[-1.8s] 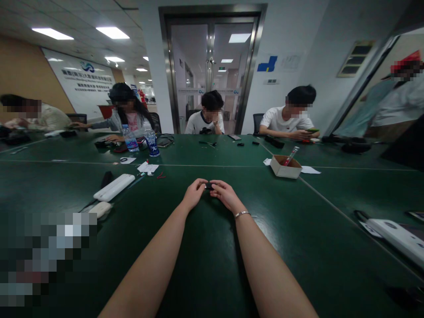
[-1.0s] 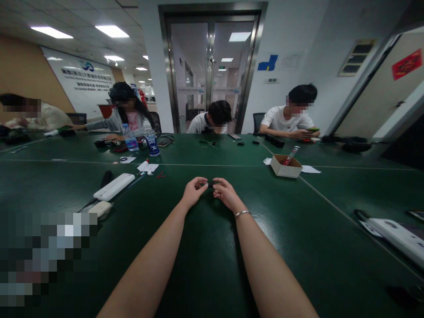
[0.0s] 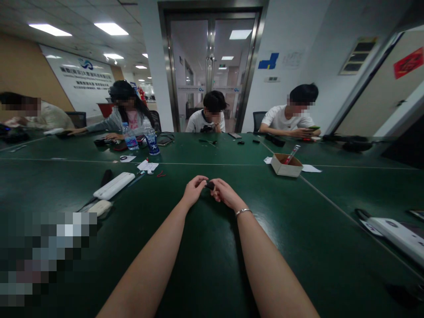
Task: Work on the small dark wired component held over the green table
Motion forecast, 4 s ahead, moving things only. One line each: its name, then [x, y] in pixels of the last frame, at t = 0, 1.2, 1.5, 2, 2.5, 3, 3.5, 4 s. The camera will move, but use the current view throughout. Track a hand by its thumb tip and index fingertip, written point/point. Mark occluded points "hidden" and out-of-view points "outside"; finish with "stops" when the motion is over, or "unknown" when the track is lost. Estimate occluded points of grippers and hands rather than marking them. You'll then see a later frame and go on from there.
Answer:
right hand: [211, 182]/[212, 182] [210, 185]/[212, 181] [210, 185]/[212, 179] [210, 187]/[212, 179] [209, 187]/[210, 180] [209, 187]/[210, 183] [209, 188]/[208, 183] [207, 192]/[208, 182]

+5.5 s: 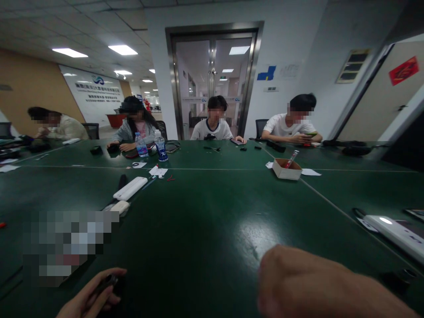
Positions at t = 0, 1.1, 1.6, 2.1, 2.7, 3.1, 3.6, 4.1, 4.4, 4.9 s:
small black plastic component: hidden [252, 209] [222, 187] [221, 187] stops

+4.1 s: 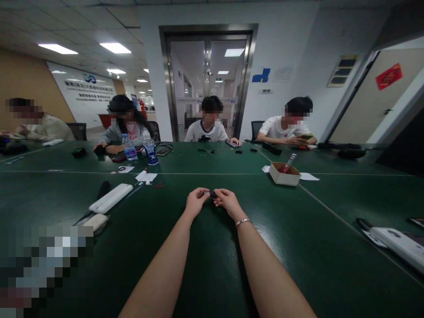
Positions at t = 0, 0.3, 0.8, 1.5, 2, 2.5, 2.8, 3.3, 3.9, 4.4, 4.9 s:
left hand: [209, 194]/[209, 192] [209, 193]/[208, 193] [208, 191]/[208, 196] [203, 188]/[205, 202] [207, 192]/[208, 193] [208, 193]/[209, 190] [207, 192]/[208, 191] [207, 189]/[206, 200] [205, 188]/[205, 202] [208, 190]/[209, 201] [209, 192]/[209, 192]

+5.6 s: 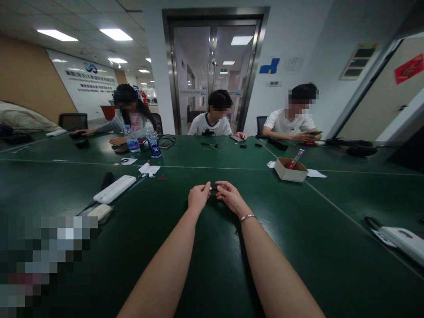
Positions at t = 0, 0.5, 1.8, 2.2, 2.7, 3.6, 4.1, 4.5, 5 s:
left hand: [210, 182]/[209, 195] [215, 189]/[214, 188] [210, 182]/[210, 196] [212, 186]/[212, 187] [212, 184]/[213, 184] stops

